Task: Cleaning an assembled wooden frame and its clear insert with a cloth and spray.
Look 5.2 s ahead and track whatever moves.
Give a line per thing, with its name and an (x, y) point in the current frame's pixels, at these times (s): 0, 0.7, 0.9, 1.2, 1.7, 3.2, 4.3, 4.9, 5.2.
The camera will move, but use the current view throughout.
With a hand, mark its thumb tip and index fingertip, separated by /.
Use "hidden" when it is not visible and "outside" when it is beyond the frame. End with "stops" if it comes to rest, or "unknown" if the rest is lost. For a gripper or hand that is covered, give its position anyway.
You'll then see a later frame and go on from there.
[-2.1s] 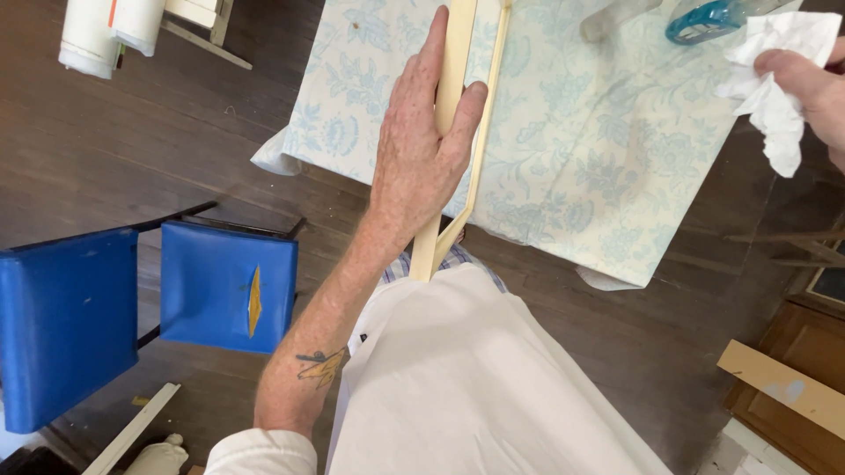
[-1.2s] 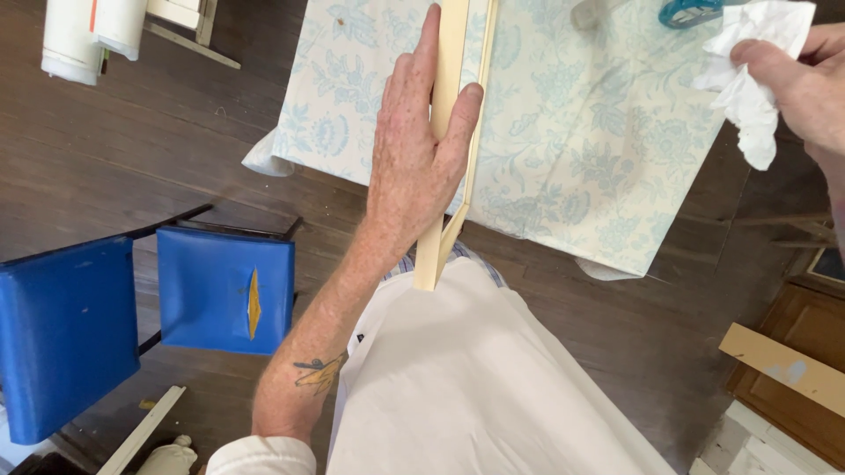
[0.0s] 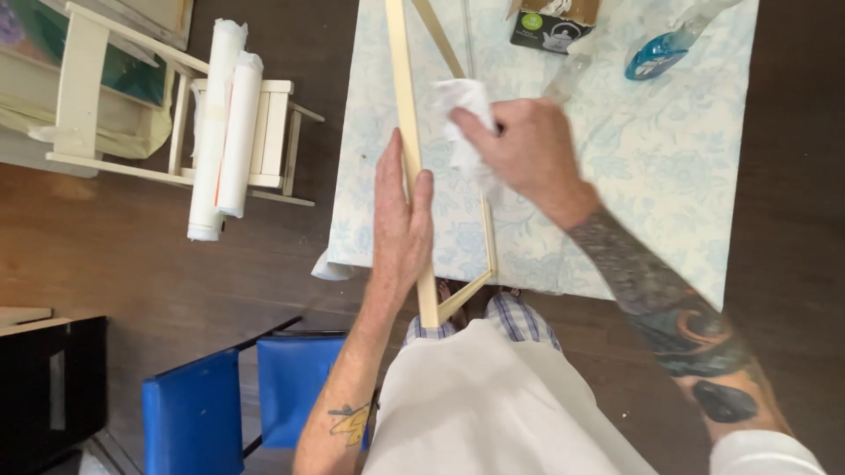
light wooden picture frame: (444, 152) (418, 166) (397, 176) (372, 184) (380, 182) (465, 181) (435, 180) (435, 169) (446, 167)
clear glass pane: (473, 158) (419, 166) (400, 176) (372, 186) (380, 182) (465, 181) (435, 180) (435, 169) (446, 167)
crumpled white paper towel: (462, 119) (546, 189) (539, 216) (499, 213) (484, 208) (567, 229) (374, 202) (384, 165) (378, 152)
left hand: (425, 171)/(395, 129) (333, 186)/(315, 155) (289, 196)/(277, 173) (241, 204)/(251, 206) (260, 206)/(267, 209) (371, 180)/(374, 191) (364, 262)/(363, 263) (370, 180)/(371, 175) (377, 175)/(380, 170)
right hand: (455, 120)/(497, 154) (551, 184)/(557, 191) (547, 216)/(546, 199) (497, 185)/(499, 188) (486, 180)/(491, 182) (567, 205)/(576, 208) (382, 209)/(368, 201) (393, 172)/(380, 165) (385, 155)/(377, 155)

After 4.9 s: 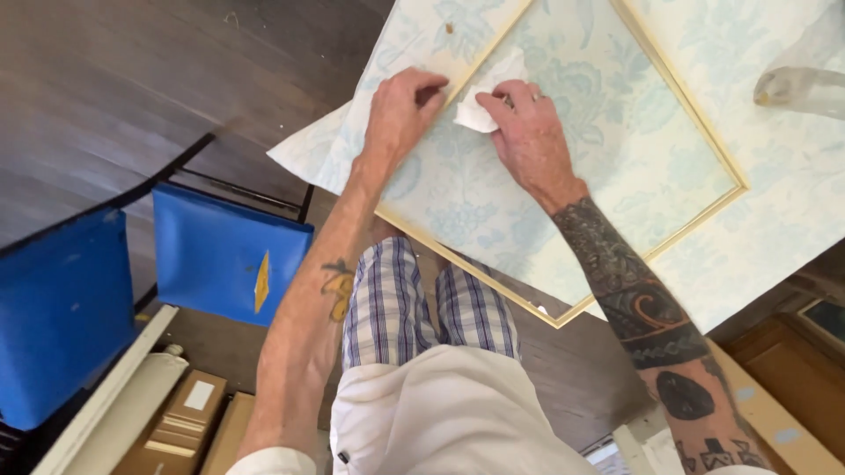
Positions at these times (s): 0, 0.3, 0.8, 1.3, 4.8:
light wooden picture frame: (561, 152) (572, 145) (574, 144) (578, 145) (588, 137)
clear glass pane: (561, 152) (572, 145) (574, 144) (578, 145) (588, 137)
crumpled white paper towel: (486, 99) (485, 62) (488, 58) (488, 46) hidden
left hand: (441, 98)/(444, 85) (452, 87)/(459, 77) (452, 88)/(453, 79) (452, 88)/(454, 79) (458, 85)/(461, 80)
right hand: (493, 119)/(480, 95) (494, 75)/(482, 68) (493, 72)/(487, 70) (491, 73)/(491, 69) unknown

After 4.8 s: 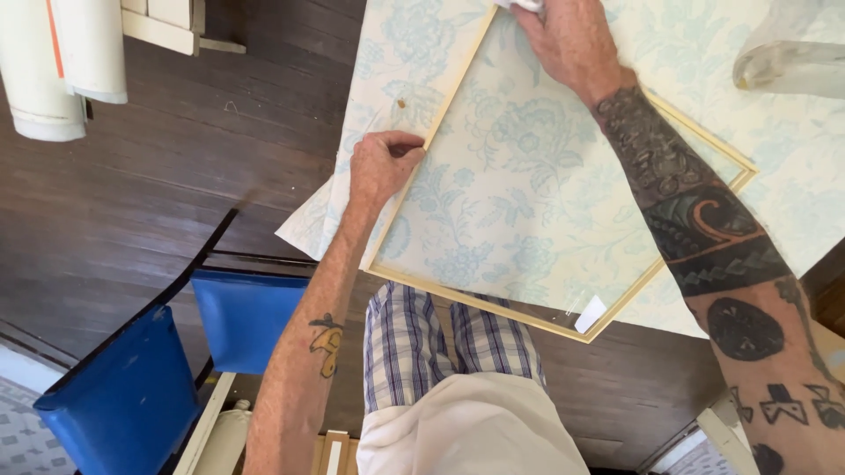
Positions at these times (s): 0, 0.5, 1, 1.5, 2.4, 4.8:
light wooden picture frame: (554, 172) (546, 178) (516, 194) (535, 191) (549, 198) (565, 186)
clear glass pane: (554, 172) (546, 178) (516, 194) (535, 191) (549, 198) (565, 186)
crumpled white paper towel: hidden (469, 77) (433, 132) (427, 298) (396, 258) hidden
left hand: (420, 152)/(423, 144) (419, 154)/(421, 147) (404, 163)/(402, 152) (377, 275)/(364, 268) (376, 275)/(362, 266) (475, 49)/(477, 49)

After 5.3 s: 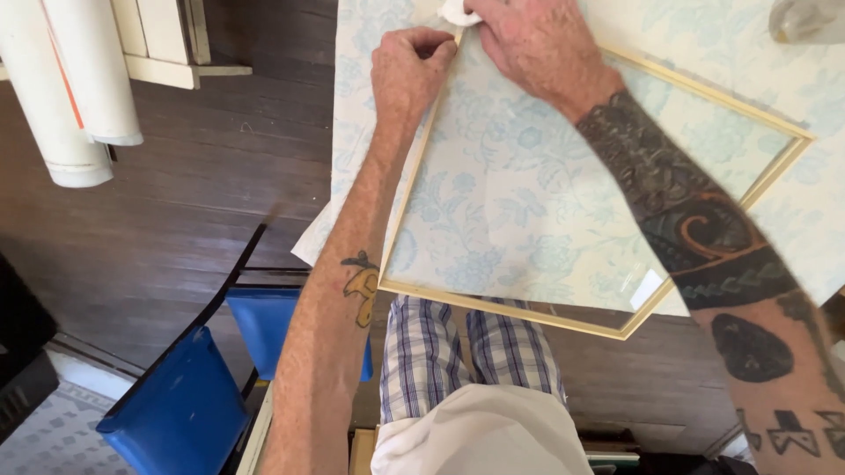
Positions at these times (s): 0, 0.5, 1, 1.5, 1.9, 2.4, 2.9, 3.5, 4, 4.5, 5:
light wooden picture frame: (570, 182) (575, 185) (565, 196) (552, 209) (504, 218) (548, 245) outside outside outside outside outside
clear glass pane: (570, 182) (575, 185) (565, 196) (552, 209) (504, 218) (548, 245) outside outside outside outside outside
crumpled white paper towel: (458, 12) (614, 164) (693, 241) (675, 227) (633, 180) (626, 183) hidden outside outside outside outside
left hand: (452, 46)/(456, 44) (433, 69)/(442, 77) (440, 158)/(416, 138) (433, 189)/(416, 173) (347, 333)/(330, 296) (472, 424)/(455, 368) outside/(765, 423) outside outside outside outside

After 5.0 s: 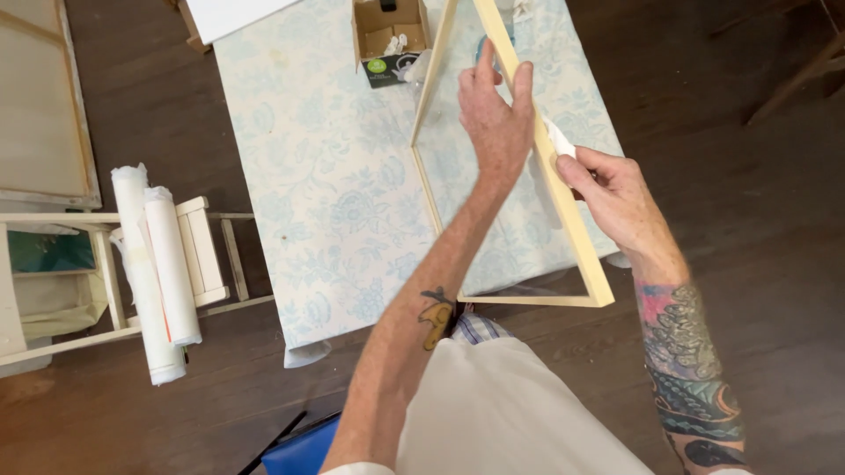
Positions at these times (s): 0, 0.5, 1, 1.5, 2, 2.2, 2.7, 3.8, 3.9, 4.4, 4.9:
light wooden picture frame: (486, 161) (479, 162) (421, 172) (434, 186) (424, 182) (419, 184) (429, 182) (404, 181) (412, 178) (412, 162) (415, 172)
clear glass pane: (508, 205) (486, 177) (425, 181) (434, 194) (426, 192) (421, 194) (429, 195) (404, 181) (412, 178) (420, 154) (430, 167)
crumpled white paper towel: (560, 142) (546, 168) (492, 188) (528, 196) (481, 203) (506, 207) (522, 208) (452, 226) (459, 220) (437, 223) (436, 235)
left hand: (524, 69)/(488, 43) (517, 90)/(510, 90) (480, 119)/(476, 96) (494, 129)/(489, 97) (494, 128)/(490, 96) (491, 127)/(488, 97) (488, 135)/(487, 97) (412, 123)/(431, 111) (413, 120)/(431, 110) (392, 142)/(387, 119) (379, 152)/(381, 151)
right hand: (558, 159)/(567, 191) (555, 186)/(552, 177) (504, 217)/(500, 220) (511, 210)/(538, 194) (491, 208)/(512, 182) (494, 214)/(522, 193) (515, 219)/(530, 204) (452, 221)/(459, 211) (453, 218)/(460, 195) (432, 225)/(441, 199) (431, 234)/(438, 219)

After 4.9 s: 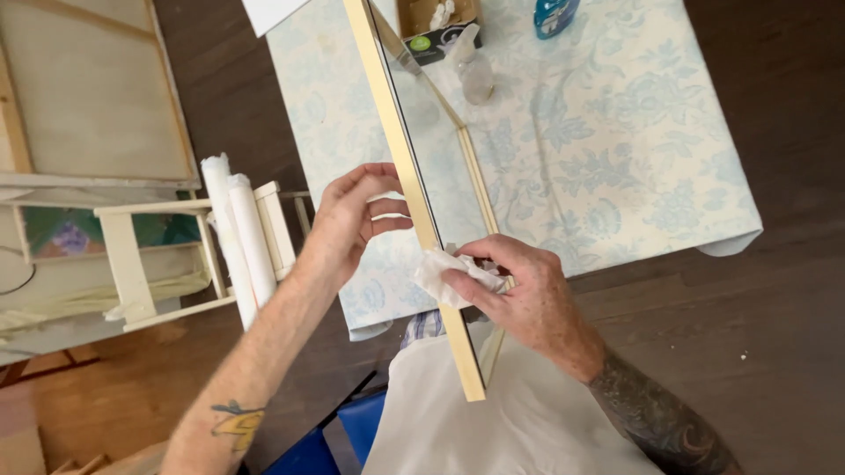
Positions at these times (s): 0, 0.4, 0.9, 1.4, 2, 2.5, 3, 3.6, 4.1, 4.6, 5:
light wooden picture frame: (433, 205) (424, 213) (399, 222) (382, 210) (379, 209) (382, 203) (384, 200) (382, 203) (385, 206) (384, 199) (372, 213)
clear glass pane: (449, 198) (424, 213) (394, 204) (382, 210) (379, 209) (382, 203) (384, 200) (382, 203) (385, 206) (384, 199) (372, 213)
crumpled white paper towel: (452, 277) (400, 302) (382, 243) (311, 60) (289, 71) (292, 68) (290, 67) (288, 69) (288, 72) (294, 73) (311, 94)
left hand: (396, 183)/(402, 175) (344, 176)/(354, 186) (306, 185)/(320, 200) (288, 179)/(308, 203) (273, 165)/(296, 191) (259, 104)/(276, 128) (260, 89)/(280, 118) (259, 89)/(276, 115) (261, 91)/(280, 114) (257, 110)/(273, 116) (243, 135)/(256, 143)
right hand: (445, 277)/(455, 259) (402, 299)/(400, 289) (370, 247)/(363, 229) (313, 56)/(299, 40) (274, 71)/(279, 76) (271, 73)/(286, 76) (269, 71)/(282, 74) (267, 70)/(279, 74) (267, 84)/(279, 71) (271, 81)/(283, 72) (305, 90)/(313, 92)

